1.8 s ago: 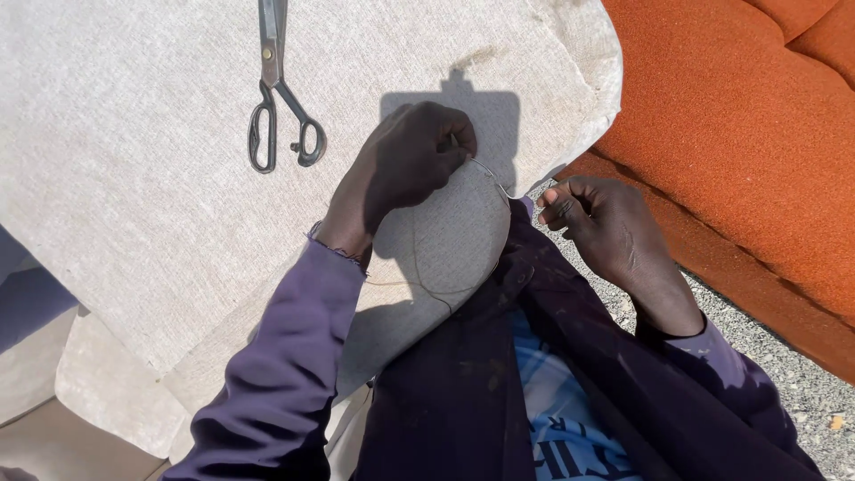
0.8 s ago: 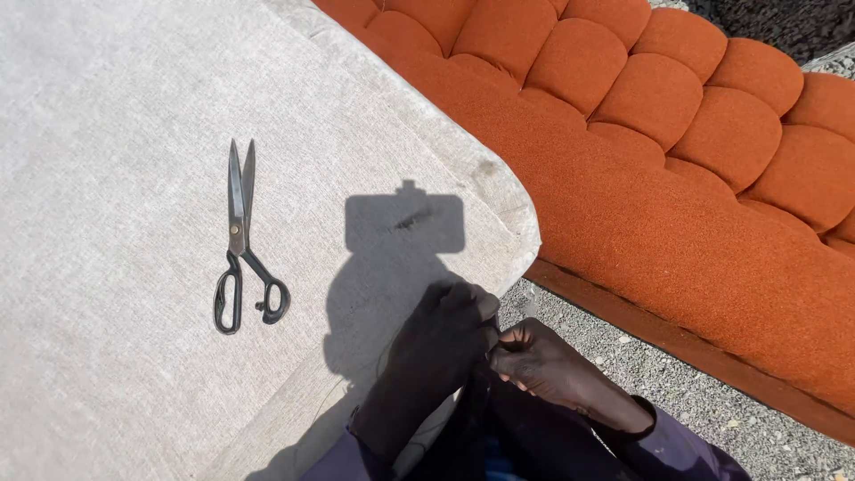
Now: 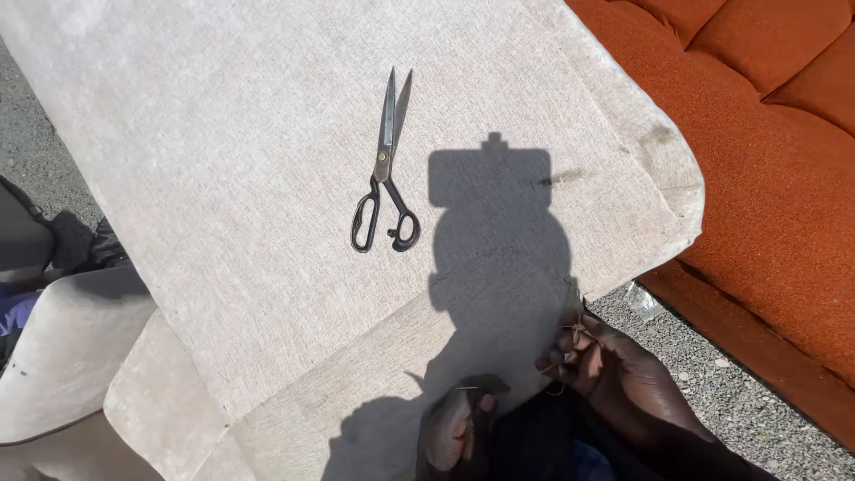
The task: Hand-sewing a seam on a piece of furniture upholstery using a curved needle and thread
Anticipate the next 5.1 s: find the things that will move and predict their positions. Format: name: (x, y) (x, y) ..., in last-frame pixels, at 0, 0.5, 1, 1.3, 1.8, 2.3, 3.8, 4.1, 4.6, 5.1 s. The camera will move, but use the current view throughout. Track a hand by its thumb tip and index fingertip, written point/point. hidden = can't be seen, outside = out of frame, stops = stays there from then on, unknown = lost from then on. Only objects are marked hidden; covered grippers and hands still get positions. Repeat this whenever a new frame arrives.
curved metal needle: (468, 389) (325, 345) (558, 276) (560, 276) (572, 282) (576, 293) (591, 305) (585, 297) (613, 366) (278, 360)
tan sewing thread: (557, 385) (498, 381) (561, 370) (565, 363) (570, 361) (555, 337) (546, 349) (525, 327) (522, 302) (534, 391)
left hand: (488, 394)/(506, 390) (322, 345)/(330, 321) (527, 281)/(534, 276) (527, 281)/(538, 283) (540, 288)/(555, 295) (545, 285)/(555, 287) (479, 378)/(496, 378) (479, 387)/(475, 350) (597, 391)/(594, 362) (313, 383)/(299, 355)
right hand: (589, 325)/(566, 317) (622, 332)/(597, 339) (586, 367)/(577, 364) (564, 372)/(556, 360) (564, 362)/(558, 358) (552, 371)/(542, 365) (610, 340)/(598, 309) (619, 313)/(609, 330) (662, 350)/(628, 353) (683, 331)/(653, 315)

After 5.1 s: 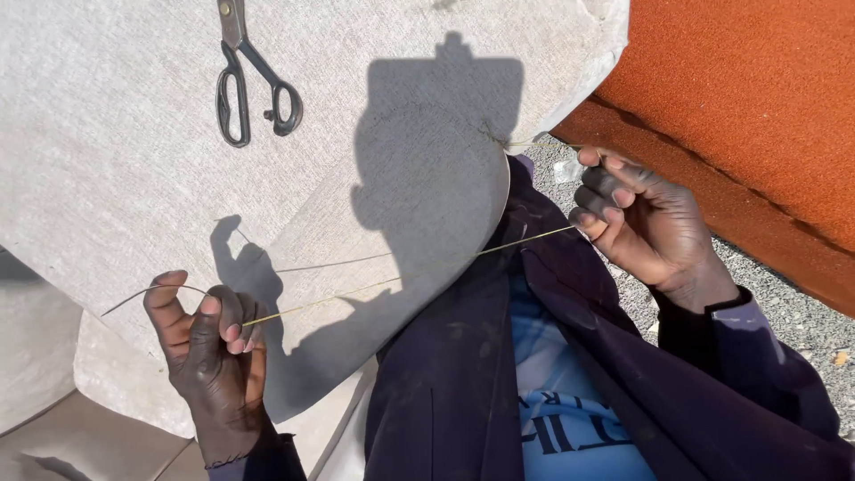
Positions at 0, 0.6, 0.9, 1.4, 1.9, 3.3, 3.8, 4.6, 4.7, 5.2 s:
curved metal needle: (158, 287) (463, 123) (464, 124) (471, 120) (497, 134) (243, 315) (113, 432) (285, 248) (376, 196) (467, 144)
tan sewing thread: (461, 258) (473, 267) (473, 266) (396, 298) (433, 249) (452, 289) (435, 353) (434, 260) (448, 242) (488, 205)
left hand: (214, 304)/(184, 277) (426, 147)/(433, 132) (431, 148)/(436, 134) (436, 129)/(455, 126) (470, 122)/(479, 128) (274, 326)/(293, 321) (129, 435)/(128, 422) (318, 249)/(339, 247) (389, 201)/(414, 194) (438, 165)/(441, 149)
right hand: (610, 163)/(580, 153) (494, 281)/(473, 274) (488, 309)/(468, 303) (397, 348)/(412, 319) (562, 102)/(548, 129) (571, 165)/(544, 172) (511, 271)/(504, 297) (518, 176)/(494, 192) (514, 202)/(508, 199) (570, 221)/(525, 209)

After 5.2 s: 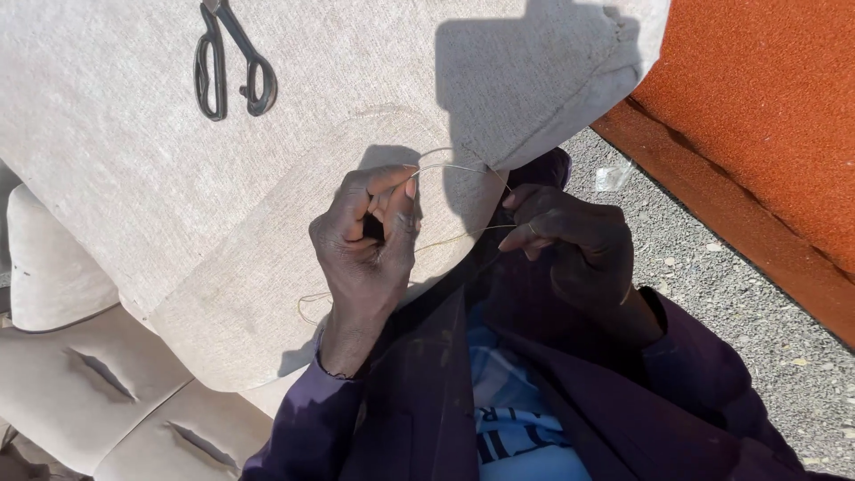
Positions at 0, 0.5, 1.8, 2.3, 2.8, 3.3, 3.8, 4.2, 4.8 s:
curved metal needle: (445, 166) (442, 170) (441, 160) (447, 158) (465, 165) (464, 157) (458, 159) (452, 156) (488, 172)
tan sewing thread: (461, 237) (305, 310) (492, 242) (477, 232) (475, 228) (491, 222) (488, 220) (425, 288) (506, 219)
left hand: (409, 184)/(414, 168) (410, 189)/(409, 190) (412, 181)/(417, 180) (417, 176)/(417, 172) (438, 184)/(441, 221) (437, 168)/(443, 171) (431, 172)/(435, 166) (412, 161)/(418, 178) (463, 154)/(447, 192)
right hand: (550, 273)/(511, 244) (491, 232)/(485, 235) (535, 247)/(514, 255) (460, 282)/(453, 285) (466, 270)/(450, 292) (470, 306)/(456, 275) (467, 282)/(454, 277) (463, 283)/(448, 293) (448, 290)/(425, 297)

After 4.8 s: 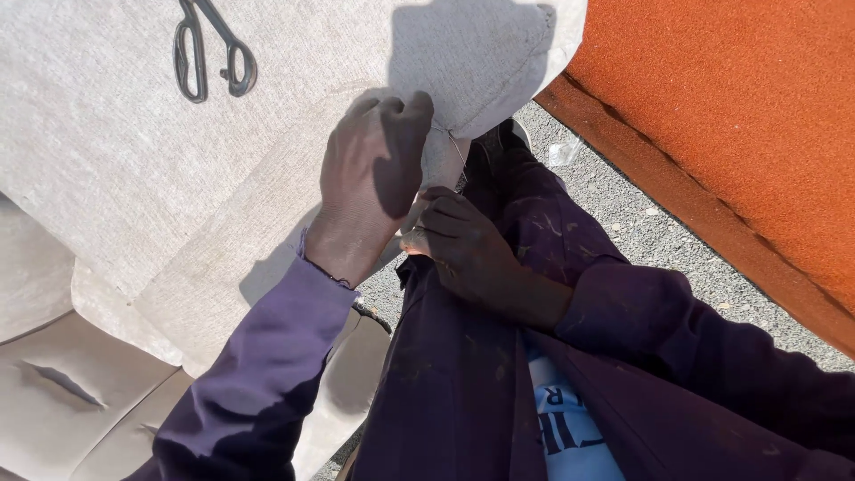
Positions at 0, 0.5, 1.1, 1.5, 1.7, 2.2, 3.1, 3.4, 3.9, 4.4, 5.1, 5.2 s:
curved metal needle: (445, 131) (430, 179) (411, 242) (343, 352) (364, 365) (436, 388) (420, 145) (411, 145) (411, 143) (415, 140) stops
tan sewing thread: (462, 171) (465, 195) (469, 226) (466, 289) (483, 263) (532, 278) (494, 168) (474, 138) (472, 151) stops
left hand: (423, 116)/(411, 150) (473, 139)/(460, 145) (433, 255)/(462, 271) (361, 353)/(380, 345) (386, 366)/(404, 353) (439, 384)/(452, 384) (408, 169)/(409, 166) (403, 164)/(401, 160) (398, 175)/(408, 175) (406, 164)/(403, 166) (406, 158)/(406, 162) (403, 157)/(406, 156)
right hand: (417, 237)/(397, 244) (398, 247)/(401, 240) (489, 194)/(463, 196) (495, 163)/(478, 166) (543, 163)/(533, 158) (535, 142)/(526, 158) (518, 65)/(517, 88) (511, 91)/(516, 115) (506, 109)/(511, 130) (500, 113)/(508, 139) stops

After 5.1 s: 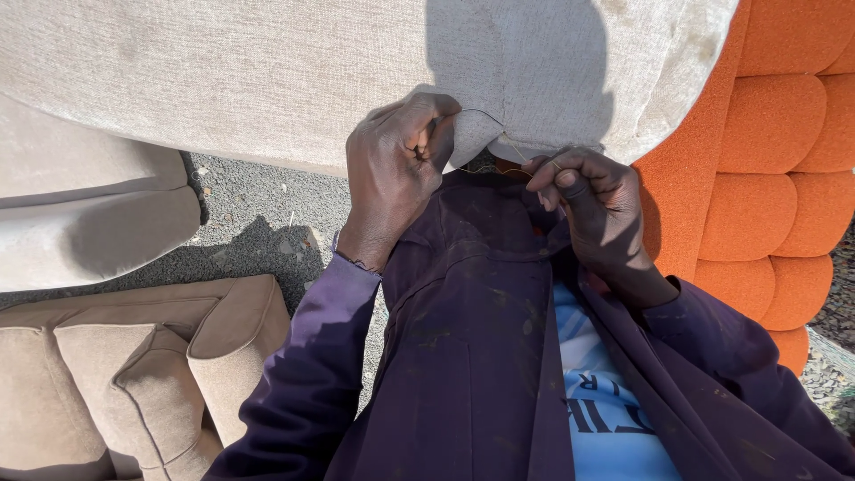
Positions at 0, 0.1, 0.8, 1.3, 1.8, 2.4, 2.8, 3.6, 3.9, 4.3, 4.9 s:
curved metal needle: (478, 111) (480, 112) (508, 129) (517, 167) (389, 261) (298, 328) (412, 196) (476, 134) (477, 134) (474, 138) (475, 143)
tan sewing thread: (512, 170) (508, 170) (459, 175) (488, 160) (486, 224) (485, 288) (458, 184) (502, 168) stops
left hand: (457, 117)/(455, 120) (455, 114)/(458, 116) (492, 99)/(500, 119) (534, 133)/(513, 127) (549, 156)/(557, 160) (304, 334)/(315, 330) (400, 203)/(419, 173) (454, 143)/(456, 147) (453, 144)/(457, 146) (444, 145)/(456, 142) (450, 161)/(458, 161)
right hand: (563, 168)/(533, 186) (559, 167)/(529, 186) (516, 202)/(498, 218) (453, 224)/(453, 217) (441, 296)/(443, 300) (582, 182)/(549, 183) (515, 186)/(493, 193) (480, 226)/(469, 235) (476, 221)/(469, 231) (469, 222)/(464, 229) (475, 224)/(469, 231)

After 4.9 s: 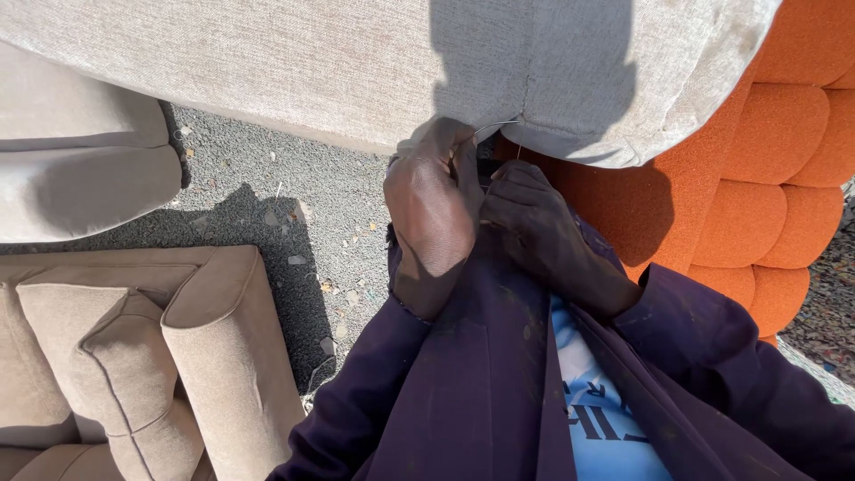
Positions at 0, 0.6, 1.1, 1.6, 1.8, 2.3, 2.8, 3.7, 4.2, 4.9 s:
curved metal needle: (492, 126) (486, 129) (498, 119) (508, 109) (528, 98) (502, 105) (494, 120) (553, 128) (616, 244) (379, 225)
tan sewing thread: (518, 151) (528, 152) (527, 150) (501, 192) (500, 191) (499, 188) (534, 123) (525, 96) (430, 171) (505, 235)
left hand: (463, 142)/(471, 144) (460, 166)/(464, 163) (464, 139)/(463, 144) (471, 136)/(477, 143) (499, 126)/(494, 119) (465, 150)/(474, 151) (457, 159)/(446, 178) (484, 124)/(493, 123) (586, 177)/(610, 171) (367, 230)/(376, 206)
right hand: (483, 213)/(474, 220) (480, 216)/(477, 216) (491, 214)/(483, 212) (502, 203)/(481, 217) (509, 206)/(491, 217) (478, 270)/(475, 236) (531, 184)/(545, 132) (571, 111)/(576, 152) (612, 213)/(638, 254) (619, 198)/(587, 203)

